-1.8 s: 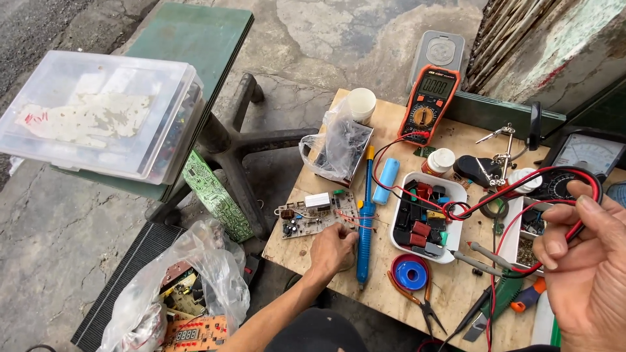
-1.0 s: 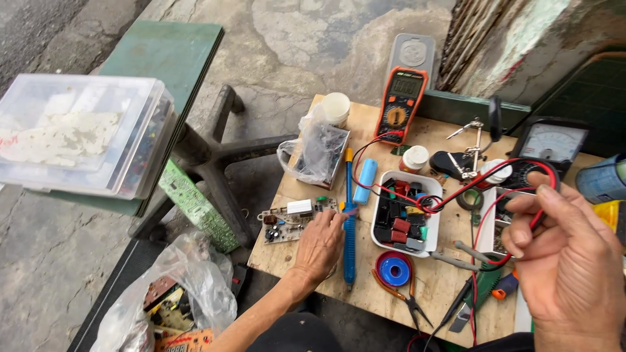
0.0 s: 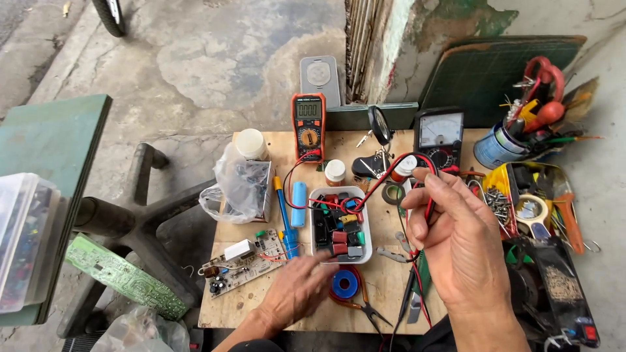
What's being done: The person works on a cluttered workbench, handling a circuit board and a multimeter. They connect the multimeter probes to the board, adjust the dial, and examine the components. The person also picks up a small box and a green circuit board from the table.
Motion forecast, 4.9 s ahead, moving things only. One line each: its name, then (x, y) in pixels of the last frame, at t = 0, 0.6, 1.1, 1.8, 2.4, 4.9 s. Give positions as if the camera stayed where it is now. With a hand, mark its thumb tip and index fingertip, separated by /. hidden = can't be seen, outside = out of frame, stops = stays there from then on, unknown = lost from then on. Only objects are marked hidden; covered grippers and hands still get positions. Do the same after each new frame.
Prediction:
red and black multimeter test leads: (391, 181) (396, 189) (402, 191) (285, 291) stops
orange-handled pliers: (363, 306) (363, 306) (376, 311) (385, 296) (405, 264) (547, 200)
blue solder spool: (343, 284) (352, 287) (372, 285) stops
left hand: (329, 281)/(335, 266) (355, 304)/(352, 275) (358, 313)/(351, 292) (364, 311)/(354, 306) (353, 282)/(358, 294) (282, 241)/(275, 211)
right hand: (432, 180)/(417, 177) (447, 211)/(426, 203) (463, 222)/(443, 213) (348, 272)/(361, 221) (408, 332)/(368, 264) (565, 323)/(595, 298)

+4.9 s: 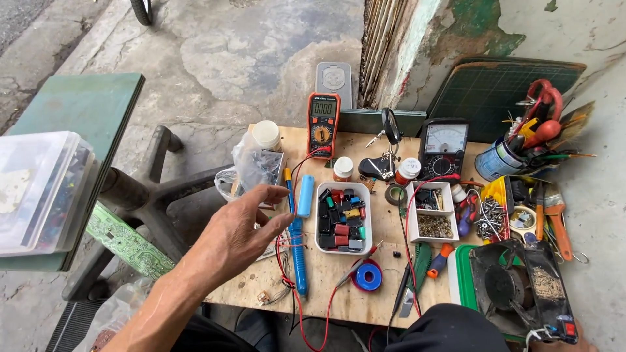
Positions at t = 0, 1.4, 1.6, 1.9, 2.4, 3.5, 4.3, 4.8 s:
small clear plastic bag: (250, 168) (250, 168) (250, 168) (250, 168) (247, 172) (248, 175) (221, 122) (258, 169)
left hand: (290, 215)/(285, 190) (373, 250)/(368, 245) (344, 231)/(346, 218) (311, 172)/(307, 173) (283, 167)/(278, 148) (247, 202)/(249, 199) (225, 130)/(234, 128) (247, 182)/(253, 170)

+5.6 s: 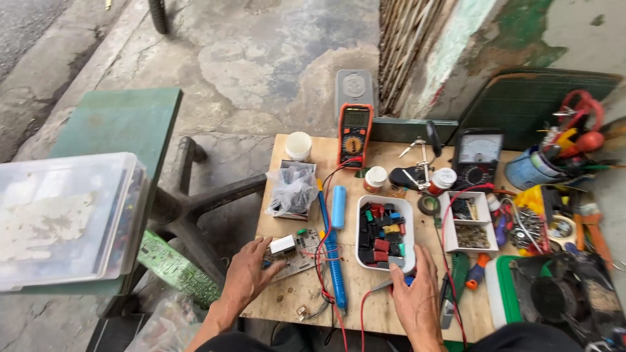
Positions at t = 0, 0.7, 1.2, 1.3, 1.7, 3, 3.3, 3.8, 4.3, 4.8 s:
beige circuit board with heatsink and wires: (288, 254) (265, 249) (229, 214) (219, 202) (263, 201) (286, 193) (225, 165) (306, 202) (411, 238) (395, 254)
white tub of capacitors: (385, 234) (385, 234) (385, 234) (385, 234) (385, 234) (381, 245) (383, 238) (381, 250) (421, 277) (421, 277)
left hand: (286, 269)/(272, 236) (255, 258)/(244, 249) (222, 246)/(220, 219) (203, 219)/(189, 199) (240, 211)/(236, 205) (273, 200)/(253, 183) (205, 170)/(173, 168) (287, 200)/(267, 185) (389, 234)/(378, 218) (383, 242)/(370, 236)
right hand: (393, 265)/(418, 244) (605, 326)/(585, 298) outside outside (619, 302)/outside (399, 270)/(399, 283) (364, 270)/(370, 247) (387, 283)/(364, 262) (457, 250)/(449, 194) (466, 239)/(458, 214)

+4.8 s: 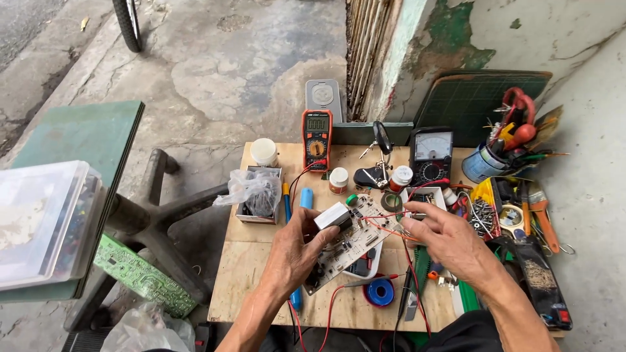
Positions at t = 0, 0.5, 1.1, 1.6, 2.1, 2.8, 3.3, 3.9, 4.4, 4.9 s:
beige circuit board with heatsink and wires: (342, 241) (334, 242) (330, 246) (332, 243) (339, 232) (339, 219) (337, 216) (337, 227) (336, 248) (329, 251)
left hand: (332, 230)/(322, 227) (328, 237)/(319, 223) (320, 237)/(309, 227) (321, 235)/(311, 229) (323, 236)/(317, 220) (319, 239)/(312, 218) (323, 240)/(311, 222) (323, 241)/(314, 225) (325, 246)/(313, 239) (319, 248)/(304, 243)
right hand: (404, 221)/(403, 201) (403, 223)/(397, 215) (390, 243)/(366, 241) (369, 260)/(355, 255) (352, 275)/(353, 277) (393, 234)/(378, 225) (355, 280)/(342, 270) (342, 303)/(338, 263) unknown

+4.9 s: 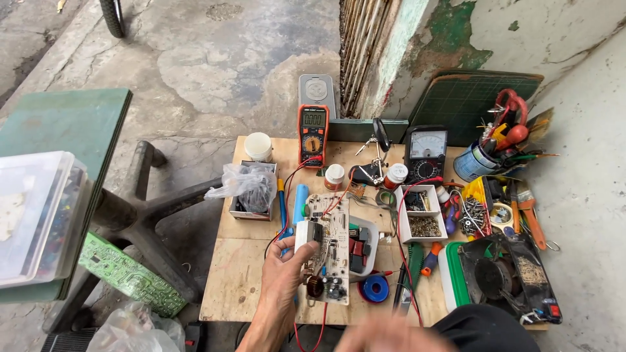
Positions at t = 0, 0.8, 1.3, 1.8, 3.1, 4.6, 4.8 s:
beige circuit board with heatsink and wires: (326, 249) (326, 245) (315, 241) (315, 243) (323, 247) (328, 255) (329, 255)
left hand: (315, 247)/(300, 242) (316, 242)/(312, 238) (308, 242)/(307, 238) (300, 243)/(304, 234) (317, 263)/(315, 243) (330, 276)/(325, 254) (329, 276)/(325, 255)

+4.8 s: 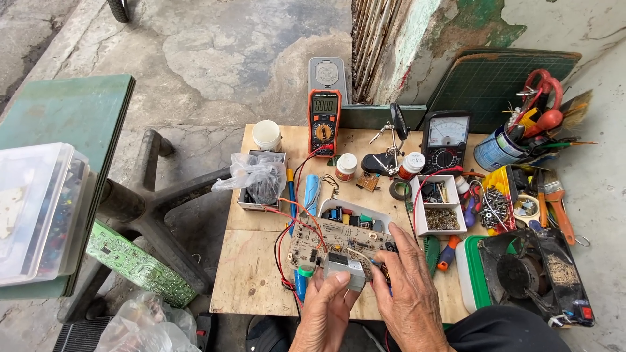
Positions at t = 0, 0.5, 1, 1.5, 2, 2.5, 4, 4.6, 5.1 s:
left hand: (345, 273)/(340, 251) (339, 276)/(339, 248) (339, 273)/(341, 250) (342, 270)/(341, 251) (347, 271)/(348, 251) (342, 272)/(346, 251) (340, 270)/(344, 245) (336, 267)/(342, 248) (323, 254)/(321, 247)

